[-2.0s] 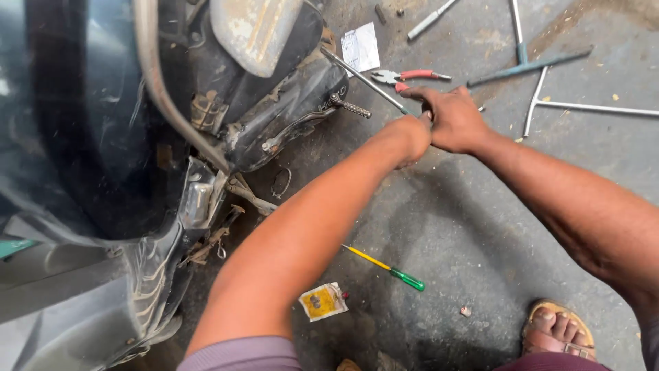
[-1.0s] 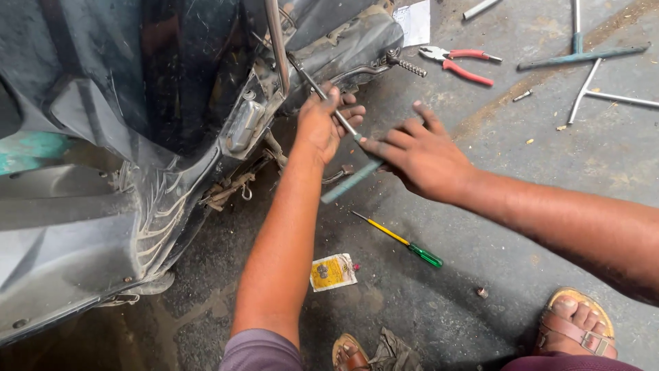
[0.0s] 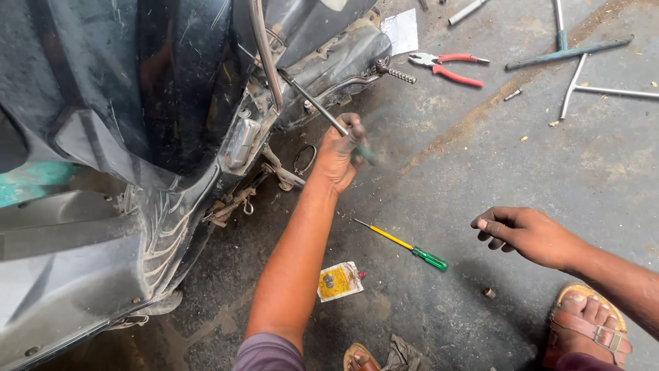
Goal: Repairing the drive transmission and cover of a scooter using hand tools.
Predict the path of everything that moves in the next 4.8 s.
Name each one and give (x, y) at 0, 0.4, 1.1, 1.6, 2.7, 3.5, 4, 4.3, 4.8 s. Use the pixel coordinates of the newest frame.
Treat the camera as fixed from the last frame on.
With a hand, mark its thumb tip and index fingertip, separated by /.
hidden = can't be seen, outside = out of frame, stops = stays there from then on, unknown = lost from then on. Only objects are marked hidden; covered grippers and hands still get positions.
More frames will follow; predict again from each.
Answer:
T-handle socket wrench with green crossbar: (340, 128) (346, 130) (355, 123) (350, 127) (348, 126) (384, 178) (371, 163) (366, 166) (371, 164)
left hand: (355, 139)/(353, 134) (365, 135)/(361, 130) (370, 129)/(363, 118) (361, 140)/(358, 134) (356, 128)/(359, 121) (363, 151)/(355, 143) (353, 143)/(351, 140) stops
right hand: (476, 223)/(478, 231) (463, 219)/(467, 223) (472, 227)/(477, 228) (483, 232)/(485, 233) (365, 168)/(384, 157) (410, 207)/(403, 185) (393, 191)/(390, 171) (388, 200)/(382, 175) (398, 191)/(389, 171)

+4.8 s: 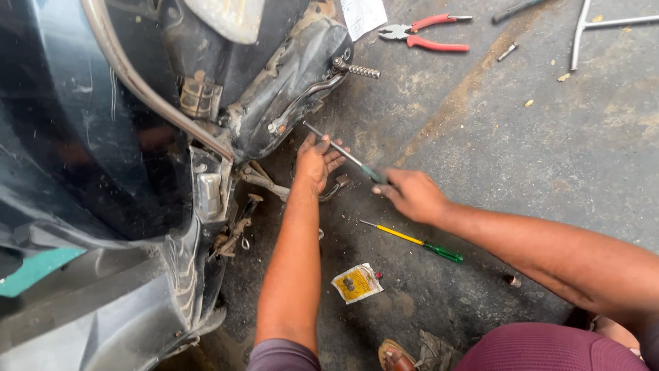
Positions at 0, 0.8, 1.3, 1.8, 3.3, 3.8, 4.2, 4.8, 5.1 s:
T-handle socket wrench with green crossbar: (352, 160) (357, 152) (351, 148) (350, 153) (359, 155) (360, 158) (361, 163) (368, 155) (363, 155)
left hand: (325, 139)/(325, 132) (335, 129)/(334, 124) (368, 147)/(366, 147) (364, 155)/(363, 154) (364, 143)/(367, 144) (358, 141)/(361, 140) (359, 142)/(358, 139) (362, 143)/(357, 138) (359, 143)/(352, 137)
right hand: (383, 191)/(370, 170) (389, 183)/(373, 159) (397, 178)/(389, 183) (393, 214)/(389, 191) (390, 215)/(382, 193) (393, 202)/(399, 180) (390, 195)/(396, 172) (391, 173)/(400, 166) (411, 166)/(419, 167)

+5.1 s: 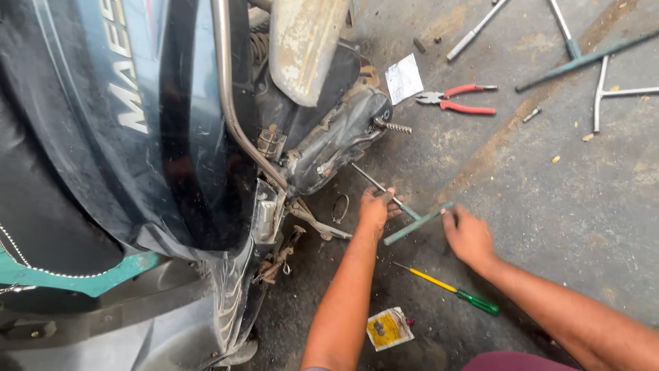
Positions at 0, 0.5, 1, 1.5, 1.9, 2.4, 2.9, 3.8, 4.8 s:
T-handle socket wrench with green crossbar: (395, 200) (393, 198) (392, 196) (391, 193) (391, 194) (401, 196) (372, 161) (367, 150) (372, 153)
left hand: (392, 190)/(385, 186) (390, 188)/(379, 183) (392, 186)/(377, 181) (391, 185)/(372, 179) (392, 186)/(374, 180) (402, 190)/(400, 188) (372, 148)/(370, 145) (372, 148)/(372, 138) (384, 152)/(380, 149)
right hand: (439, 210)/(447, 213) (435, 207)/(430, 221) (432, 205)/(430, 223) (432, 201)/(425, 215) (404, 230)/(405, 196) (431, 234)/(416, 201) (423, 206)/(396, 181) (397, 174)/(397, 169) (422, 211)/(399, 187)

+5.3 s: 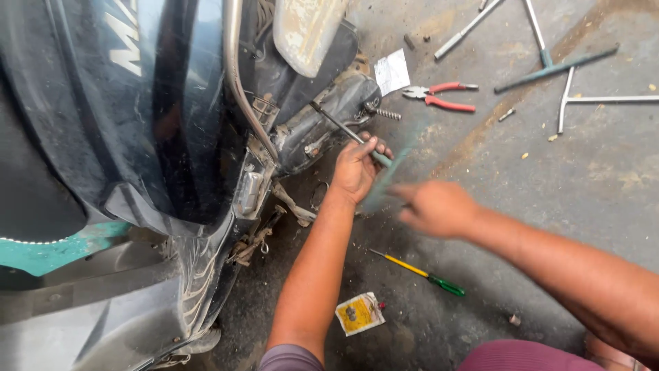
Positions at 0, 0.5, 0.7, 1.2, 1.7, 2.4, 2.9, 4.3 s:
T-handle socket wrench with green crossbar: (366, 145) (361, 146) (359, 146) (360, 145) (360, 146) (358, 144) (356, 137) (298, 211)
left hand: (372, 139)/(368, 136) (368, 135)/(365, 134) (366, 136)/(363, 137) (363, 135)/(362, 135) (360, 135)/(360, 134) (360, 135)/(358, 131) (353, 122)/(360, 119) (279, 197)/(272, 180)
right hand: (412, 193)/(413, 175) (409, 199)/(411, 188) (403, 188)/(405, 164) (404, 185)/(398, 157) (403, 192)/(402, 162) (387, 190)/(377, 162) (374, 175)/(382, 149) (318, 250)/(296, 213)

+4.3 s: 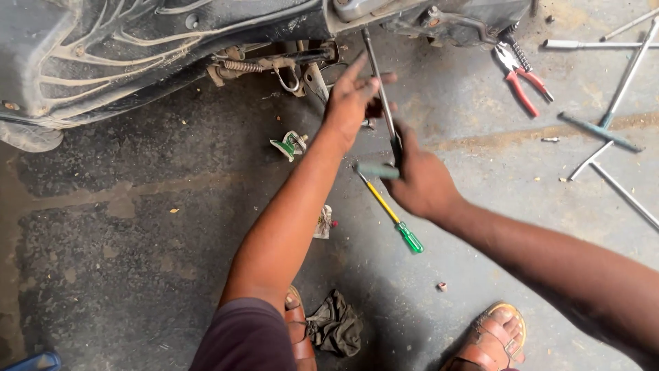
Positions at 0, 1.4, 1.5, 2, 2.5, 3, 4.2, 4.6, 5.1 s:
left hand: (375, 79)/(366, 49) (394, 111)/(395, 104) (393, 110)/(393, 102) (385, 103)/(384, 96) (388, 100)/(385, 91) (387, 103)/(390, 85) (384, 105)/(380, 70) (387, 105)/(382, 70) (387, 102)/(388, 71)
right hand: (387, 171)/(397, 116) (398, 186)/(388, 191) (376, 203)/(362, 187) (384, 181)/(401, 149) (380, 194)/(387, 175) (381, 204)/(390, 186) (396, 196)/(398, 173) (400, 165)/(400, 180) (424, 167)/(425, 184)

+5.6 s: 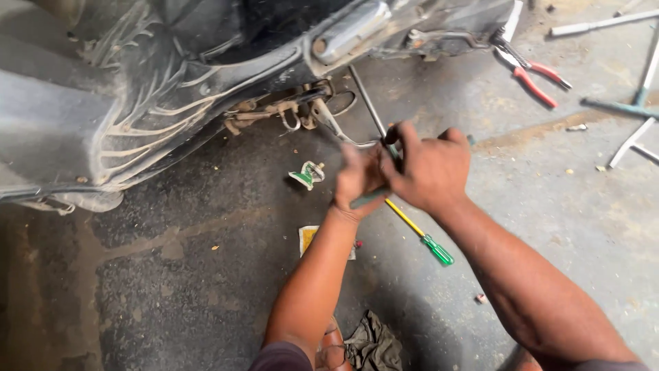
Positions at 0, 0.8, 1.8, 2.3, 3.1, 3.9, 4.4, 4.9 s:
T-handle socket wrench with green crossbar: (381, 129) (421, 148) (433, 126) (438, 121) (427, 117) (428, 110) (423, 104) (427, 111)
left hand: (345, 143)/(394, 141) (415, 137)/(400, 108) (453, 127)/(451, 122) (457, 118)/(452, 115) (446, 111)/(440, 104) (449, 99)/(437, 91) (445, 97)/(429, 86) (435, 108)/(415, 99)
right hand: (379, 160)/(400, 137) (423, 173)/(428, 157) (480, 177)/(473, 164) (457, 183)/(457, 158) (466, 176)/(464, 176) (445, 178)/(438, 172) (458, 170)/(451, 163) (443, 185)/(455, 161)

